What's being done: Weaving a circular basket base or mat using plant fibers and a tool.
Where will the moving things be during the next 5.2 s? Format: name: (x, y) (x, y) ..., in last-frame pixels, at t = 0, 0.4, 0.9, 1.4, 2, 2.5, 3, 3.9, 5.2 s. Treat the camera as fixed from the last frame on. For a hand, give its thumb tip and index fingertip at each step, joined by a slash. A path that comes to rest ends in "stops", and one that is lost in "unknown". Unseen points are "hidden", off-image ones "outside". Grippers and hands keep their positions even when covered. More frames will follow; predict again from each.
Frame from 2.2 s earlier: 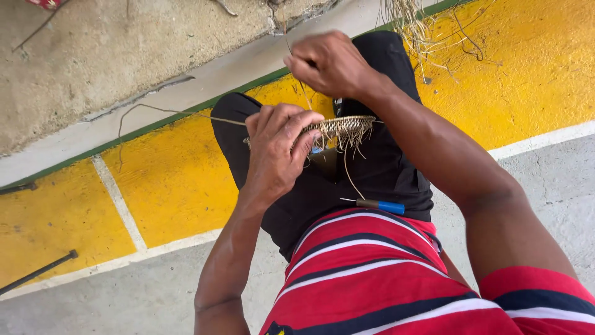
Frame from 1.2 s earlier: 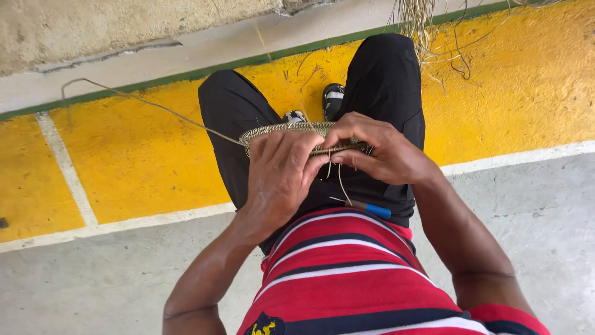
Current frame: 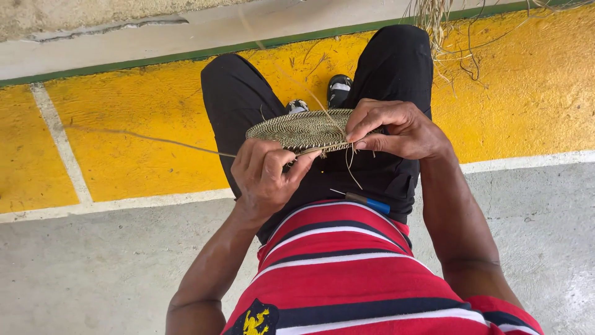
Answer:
round woven basket base: (307, 131) (309, 126) (326, 117) (326, 95) (315, 92) (312, 98) (311, 97) (319, 79) (323, 87)
blue-handled awl: (364, 201) (364, 201) (364, 201) (364, 201) (364, 201) (364, 201) (364, 201) (364, 201) (359, 119)
thin weaving fiber strand: (321, 107) (321, 107) (343, 103) (359, 11) (405, 57) (348, 39) (344, 39) hidden (323, 37)
left hand: (320, 156)/(291, 158) (328, 140)/(290, 145) (327, 114)/(328, 100) (327, 78)/(333, 65) (316, 64)/(333, 48) (314, 68)/(333, 49) (317, 67)/(333, 47) (329, 57)/(309, 51) (337, 97)/(325, 76)
right hand: (359, 150)/(353, 142) (358, 136)/(354, 129) (361, 111)/(354, 84) (346, 24)/(348, 30) outside (345, 78)/(355, 76) (341, 75)/(345, 71) (368, 170)/(372, 157) (354, 122)/(351, 92)

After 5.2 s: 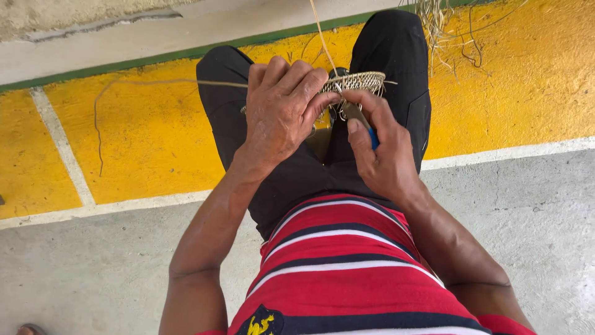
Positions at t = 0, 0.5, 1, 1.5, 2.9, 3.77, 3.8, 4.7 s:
blue-handled awl: (358, 118) (353, 114) (350, 113) (345, 113) (336, 108) (336, 106) (338, 106) (363, 159)
left hand: (336, 99)/(325, 78) (336, 93)/(317, 74) (333, 93)/(312, 74) (330, 91)/(315, 69) (329, 94)/(318, 73) (326, 97)/(315, 76) (325, 96)/(314, 76) (333, 83)/(302, 60)
right hand: (354, 122)/(351, 93) (351, 121)/(344, 88) (352, 125)/(342, 89) (348, 124)/(338, 87) (336, 117)/(327, 85) (340, 115)/(330, 92) (342, 114)/(332, 93) (359, 171)/(357, 142)

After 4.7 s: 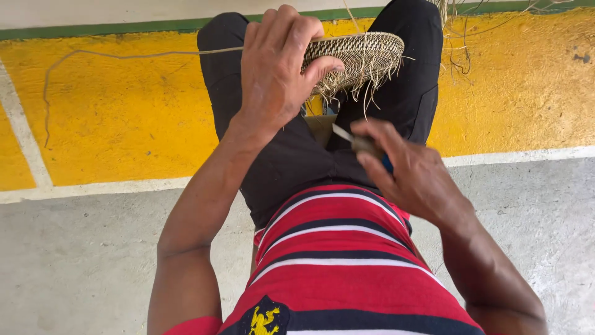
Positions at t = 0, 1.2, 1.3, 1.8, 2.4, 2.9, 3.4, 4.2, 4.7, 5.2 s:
round woven basket base: (330, 58) (336, 80) (336, 80) (325, 81) (322, 81) (320, 78) (322, 83) (327, 82) (326, 78) (314, 81)
blue-handled awl: (365, 147) (367, 182) stops
thin weaving fiber strand: hidden (339, 8) (342, 4) (395, 10) (413, 7) (406, 12) (405, 100) (324, 1) outside (382, 7)
left hand: (344, 64)/(318, 34) (333, 75)/(339, 56) (333, 73)/(340, 54) (335, 56)/(341, 33) (328, 58)/(344, 41) (330, 57)/(346, 38) (323, 70)/(352, 47) (326, 67)/(343, 53) (321, 60)/(338, 43) (310, 66)/(329, 46)
right hand: (361, 159)/(360, 130) (362, 61)/(357, 54) (356, 44)/(349, 43) outside (369, 75)/(379, 79) (357, 66)/(362, 67) (348, 48)/(336, 38) (321, 7)/(326, 22) outside (360, 71)/(385, 43)

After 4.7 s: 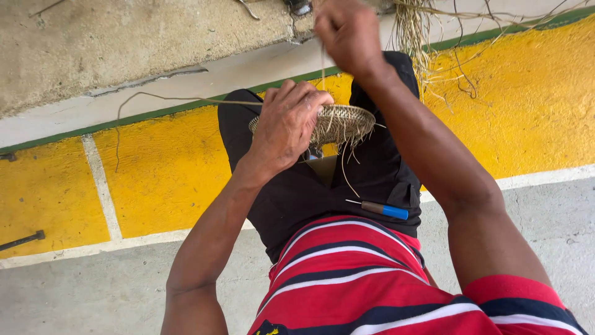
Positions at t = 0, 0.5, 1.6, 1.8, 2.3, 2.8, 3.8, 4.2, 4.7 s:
round woven basket base: (322, 124) (313, 128) (309, 129) (313, 138) (319, 140) (325, 134) (314, 131) (310, 133) (311, 135)
thin weaving fiber strand: (323, 61) (313, 66) (329, 61) (354, 105) (336, 51) (318, 86) (308, 48) (323, 75) (323, 126)
left hand: (316, 111)/(326, 96) (308, 116)/(320, 99) (311, 114)/(320, 96) (313, 132)/(326, 109) (317, 146)/(330, 120) (313, 140)/(328, 119) (305, 127)/(317, 110) (309, 124)/(316, 101) (310, 129)/(318, 109)
right hand: (321, 13)/(331, 27) (344, 115)/(358, 91) (330, 117)/(331, 112) (344, 134)/(335, 118) (352, 62)/(349, 59) (303, 79)/(322, 86) (337, 125)/(342, 96) (335, 126)/(335, 124) (338, 141)/(329, 125)

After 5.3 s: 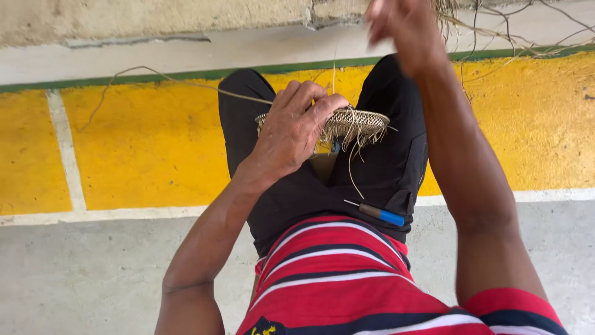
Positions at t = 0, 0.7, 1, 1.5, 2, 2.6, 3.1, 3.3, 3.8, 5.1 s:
round woven basket base: (330, 125) (334, 118) (329, 127) (323, 151) (322, 151) (324, 146) (324, 144) (324, 141) (330, 120) (328, 116)
thin weaving fiber strand: (335, 70) (335, 57) (329, 68) (329, 68) (329, 68) (329, 68) (329, 68) (325, 85) (388, 63) (387, 80)
left hand: (328, 117)/(346, 101) (327, 114)/(342, 99) (317, 127)/(321, 98) (318, 177)/(317, 162) (322, 180)/(315, 169) (325, 172)/(314, 165) (327, 163)/(316, 157) (329, 162)/(328, 149) (334, 111)/(337, 102) (327, 100)/(349, 82)
right hand: (372, 19)/(372, 25) outside/(338, 11) (349, 48)/(345, 60) (370, 178)/(365, 166) (346, 184)/(355, 170) (336, 178)/(347, 167) (353, 160)/(368, 143) (354, 132)/(351, 130) (359, 92)/(362, 91) (351, 106)/(360, 101)

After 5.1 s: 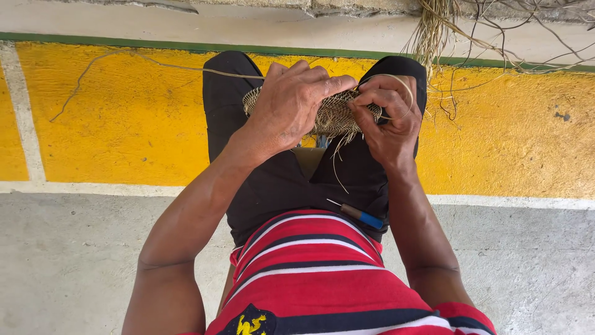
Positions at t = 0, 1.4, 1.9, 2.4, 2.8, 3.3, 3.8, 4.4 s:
thin weaving fiber strand: (402, 81) (349, 53) (381, 53) (389, 79) (391, 78) (364, 137) (351, 103) (338, 65)
left hand: (326, 96)/(351, 79) (323, 96)/(347, 81) (326, 91)/(336, 83) (322, 97)/(343, 84) (325, 95)/(344, 81) (325, 113)/(349, 101) (325, 108)/(351, 98) (330, 99)/(333, 92)
right hand: (351, 104)/(361, 100) (345, 5)/(365, 30) outside/(406, 17) (357, 108)/(368, 106) (349, 104)/(357, 102) (350, 91)/(345, 83) unknown

